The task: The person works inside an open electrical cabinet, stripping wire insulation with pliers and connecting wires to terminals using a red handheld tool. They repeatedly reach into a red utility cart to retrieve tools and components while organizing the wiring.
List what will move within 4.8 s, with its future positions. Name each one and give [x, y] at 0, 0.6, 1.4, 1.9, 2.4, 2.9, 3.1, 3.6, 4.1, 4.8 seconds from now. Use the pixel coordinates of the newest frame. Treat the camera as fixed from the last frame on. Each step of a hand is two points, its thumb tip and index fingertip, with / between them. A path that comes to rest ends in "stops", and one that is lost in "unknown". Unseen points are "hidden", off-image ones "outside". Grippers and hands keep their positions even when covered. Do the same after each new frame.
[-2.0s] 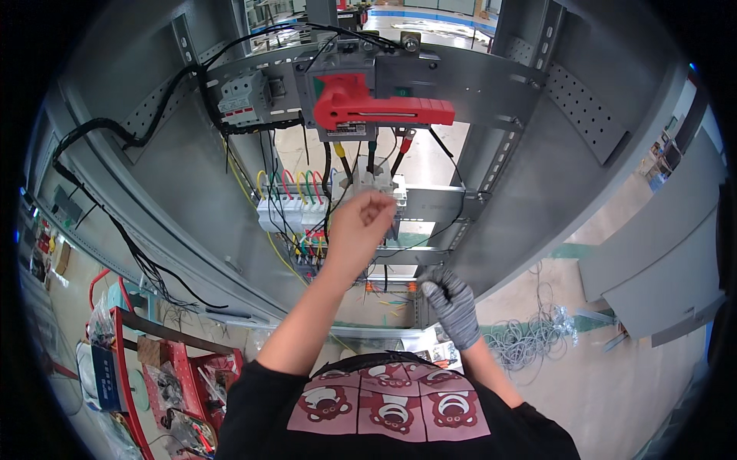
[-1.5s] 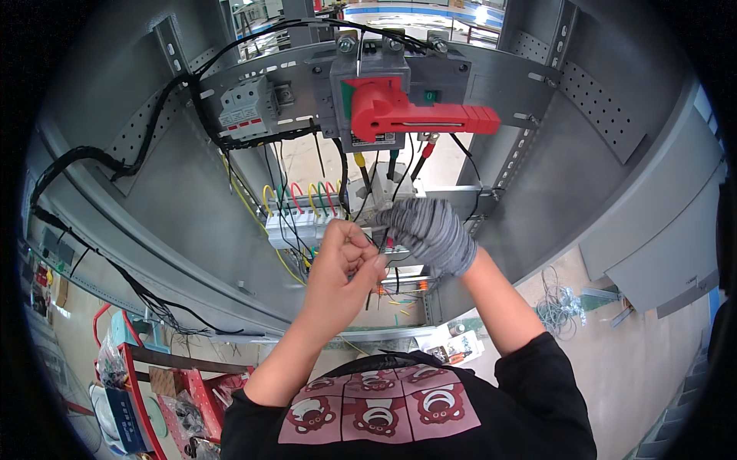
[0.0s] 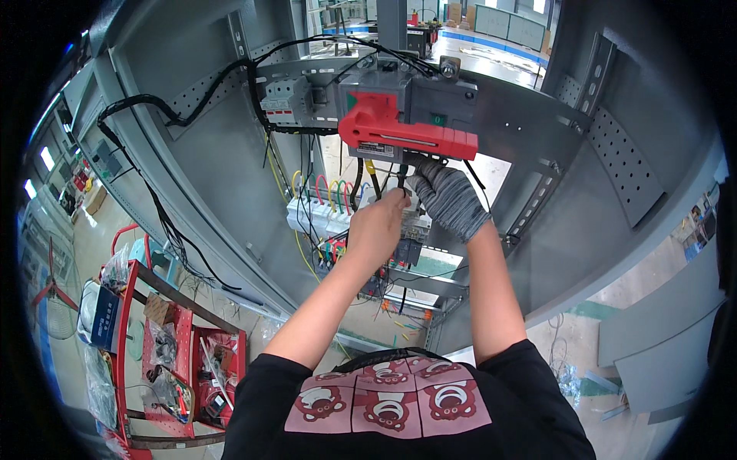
small thin screwdriver: [411, 178] [398, 178] [393, 173] [392, 186] [392, 183] [385, 179] [384, 185] [382, 186] [391, 206] [423, 196]
thin black wire with white sleeve: [402, 187] [378, 165] [376, 166] [376, 182] [400, 197] [399, 198] [374, 173] [376, 180] [387, 201] [399, 193]
left hand: [400, 203]/[402, 203] [363, 172]/[367, 168] [363, 175]/[367, 173] [357, 178]/[359, 171] [382, 217]/[385, 212] [387, 223]/[384, 221] [358, 174]/[358, 171] [362, 177]/[359, 178] [381, 214]/[380, 214] [404, 199]/[402, 190]
right hand: [412, 178]/[409, 161] [408, 182]/[400, 169] [404, 180]/[399, 166] [407, 195]/[395, 177] [413, 200]/[401, 181] [412, 202]/[392, 176] [406, 194]/[391, 178] [411, 197]/[391, 181] [396, 211]/[395, 185] [427, 201]/[427, 190]

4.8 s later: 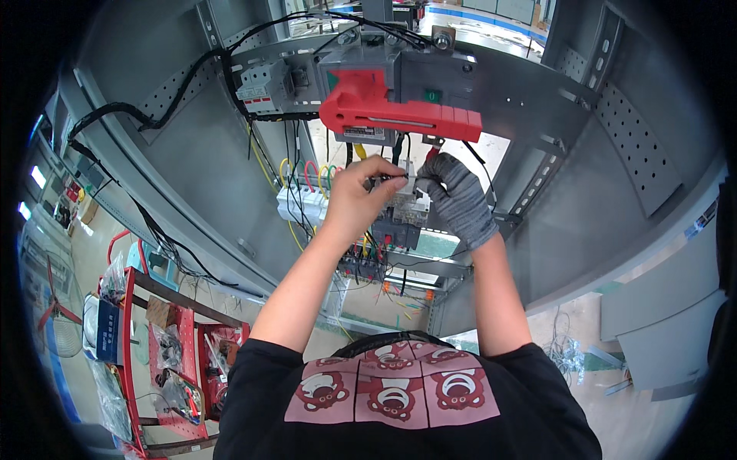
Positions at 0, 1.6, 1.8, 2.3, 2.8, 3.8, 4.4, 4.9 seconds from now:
thin black wire with white sleeve: [394, 177] [396, 177] [405, 178] [396, 178] [393, 179] [368, 173] [375, 174] [369, 169]
left hand: [399, 183]/[397, 174] [395, 183]/[392, 177] [400, 184]/[394, 181] [393, 184]/[391, 184] [385, 180]/[387, 175] [348, 163]/[350, 165] [342, 168]/[348, 176] [344, 165]/[351, 170]

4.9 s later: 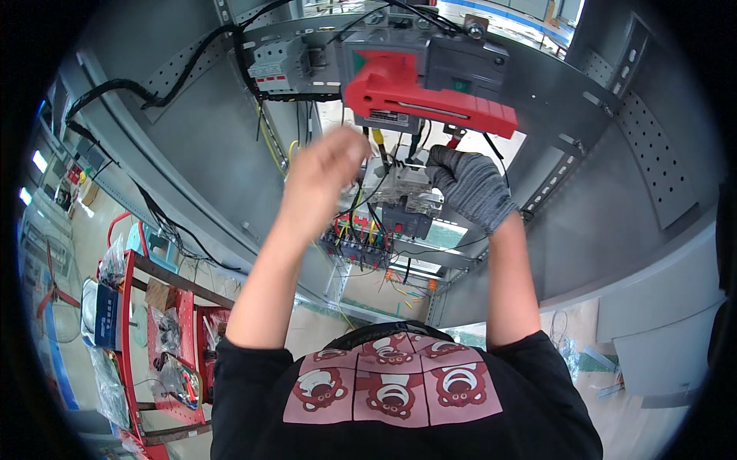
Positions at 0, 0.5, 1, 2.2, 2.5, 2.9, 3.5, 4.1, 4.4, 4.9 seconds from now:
small thin screwdriver: [424, 167] [413, 165] [412, 178] [449, 184] [444, 209] [444, 194] [420, 250] [489, 126] [498, 128] [498, 135]
thin black wire with white sleeve: [386, 156] [362, 146] [344, 149] [407, 237] [404, 233] [422, 187] [417, 208] [432, 152] [436, 132] [436, 135]
left hand: [359, 151]/[366, 156] [324, 130]/[333, 137] [293, 127]/[299, 134] [393, 298]/[402, 298] [374, 291]/[384, 284] [432, 171]/[434, 177] [429, 167]/[430, 171] [441, 159]/[424, 119] [452, 140]/[445, 122] [444, 147]/[445, 117]
right hand: [432, 171]/[436, 160] [431, 171]/[427, 159] [421, 179]/[420, 165] [422, 185]/[416, 189] [422, 207]/[412, 211] [428, 193]/[411, 203] [408, 246]/[396, 259] [472, 120]/[474, 121] [476, 131]/[476, 136] [478, 139]/[474, 146]

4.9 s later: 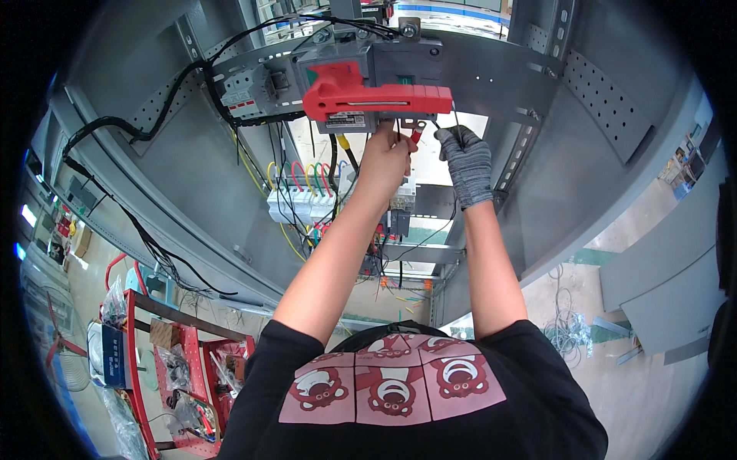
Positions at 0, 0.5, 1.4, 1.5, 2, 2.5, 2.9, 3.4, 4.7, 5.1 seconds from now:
small thin screwdriver: [457, 124] [479, 136] [376, 145] [380, 139] [377, 143] [378, 137] [374, 139] [378, 138] [377, 141] [372, 150]
thin black wire with white sleeve: [398, 133] [395, 174] [356, 143] [357, 137] [369, 140] [367, 144] [364, 143] [392, 149] [379, 144] [356, 149]
left hand: [407, 143]/[404, 116] [390, 189]/[396, 183] [334, 145]/[334, 140] [345, 148]/[344, 143] [363, 160]/[362, 156] [357, 152]/[365, 153] [356, 165]/[357, 158] [400, 176]/[393, 178] [383, 166]/[380, 173] [338, 147]/[337, 145]
right hand: [439, 131]/[438, 139] [461, 144]/[465, 147] [396, 142]/[383, 135] [391, 140]/[383, 129] [393, 150]/[378, 136] [383, 141]/[376, 129] [386, 142]/[380, 133] [393, 144]/[383, 130] [391, 148]/[383, 133] [384, 152]/[373, 143]

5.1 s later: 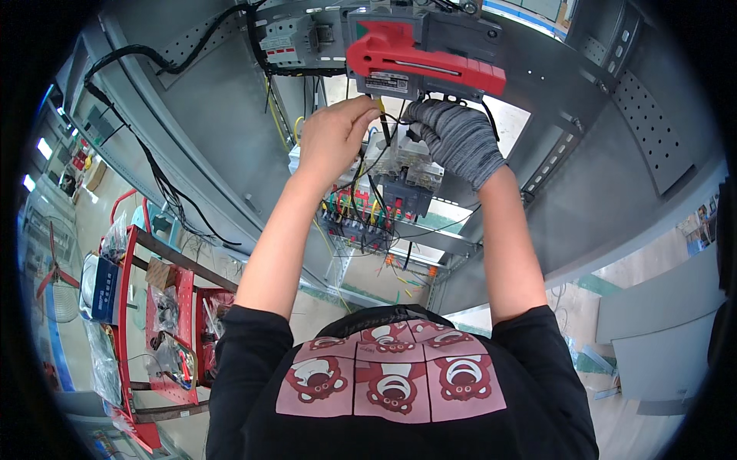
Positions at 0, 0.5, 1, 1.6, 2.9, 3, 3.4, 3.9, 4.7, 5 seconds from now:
small thin screwdriver: [409, 123] [406, 120] [410, 121] [405, 127] [426, 132] [427, 131] [443, 135] [438, 133] [450, 133] [442, 138]
thin black wire with white sleeve: [393, 117] [401, 120] [412, 126] [394, 125] [415, 131] [412, 124] [420, 132] [421, 131] [411, 133] [413, 123]
left hand: [376, 112]/[375, 109] [391, 140]/[387, 139] [417, 150]/[414, 156] [382, 109]/[379, 124] [409, 134]/[403, 129] [418, 133]/[410, 130] [413, 132]/[408, 132] [412, 131]/[414, 125] [422, 138]/[422, 129] [427, 133]/[424, 123]
right hand: [421, 127]/[411, 116] [420, 127]/[409, 116] [419, 132]/[407, 116] [418, 129]/[408, 120] [433, 135]/[439, 125] [433, 134]/[437, 123] [463, 143]/[449, 128] [466, 142]/[446, 128] [457, 137]/[459, 126] [450, 141]/[449, 137]

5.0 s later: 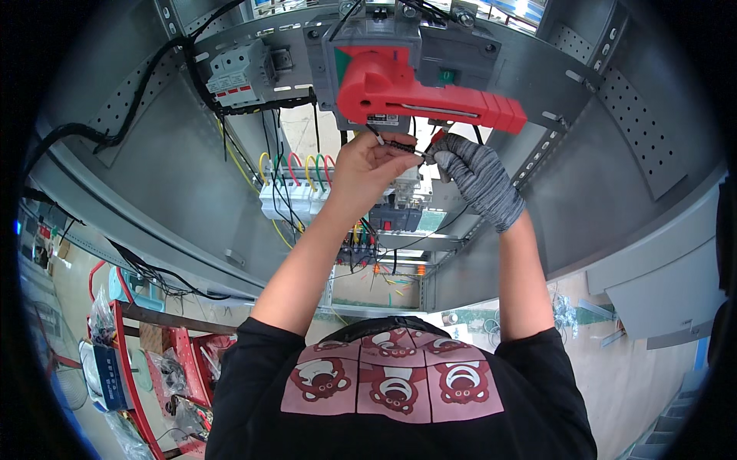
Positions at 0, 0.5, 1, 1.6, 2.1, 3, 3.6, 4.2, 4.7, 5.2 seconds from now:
small thin screwdriver: [427, 155] [435, 160] [438, 160] [469, 170] [484, 174] [403, 155] [348, 136] [352, 134] [352, 149] [351, 149]
thin black wire with white sleeve: [394, 144] [389, 155] [388, 148] [368, 147] [396, 144] hidden hidden hidden hidden hidden
second thin black wire with white sleeve: [368, 181] [368, 181] [368, 181] [368, 181] [368, 181] [374, 164] [343, 168] [343, 144] [332, 148] [381, 173]
left hand: [414, 155]/[408, 144] [411, 158]/[406, 150] [409, 155]/[409, 145] [400, 155]/[399, 147] [353, 171]/[358, 153] [370, 172]/[358, 166] [335, 170]/[330, 166] [344, 159]/[343, 153] [321, 151]/[322, 146] [379, 194]/[374, 191]
right hand: [438, 158]/[433, 152] [448, 164]/[445, 159] [453, 158]/[445, 169] [466, 170]/[464, 170] [482, 192]/[476, 186] [416, 165]/[413, 153] [383, 160]/[368, 135] [384, 150]/[369, 133] [389, 157]/[365, 142] [388, 160]/[362, 143]

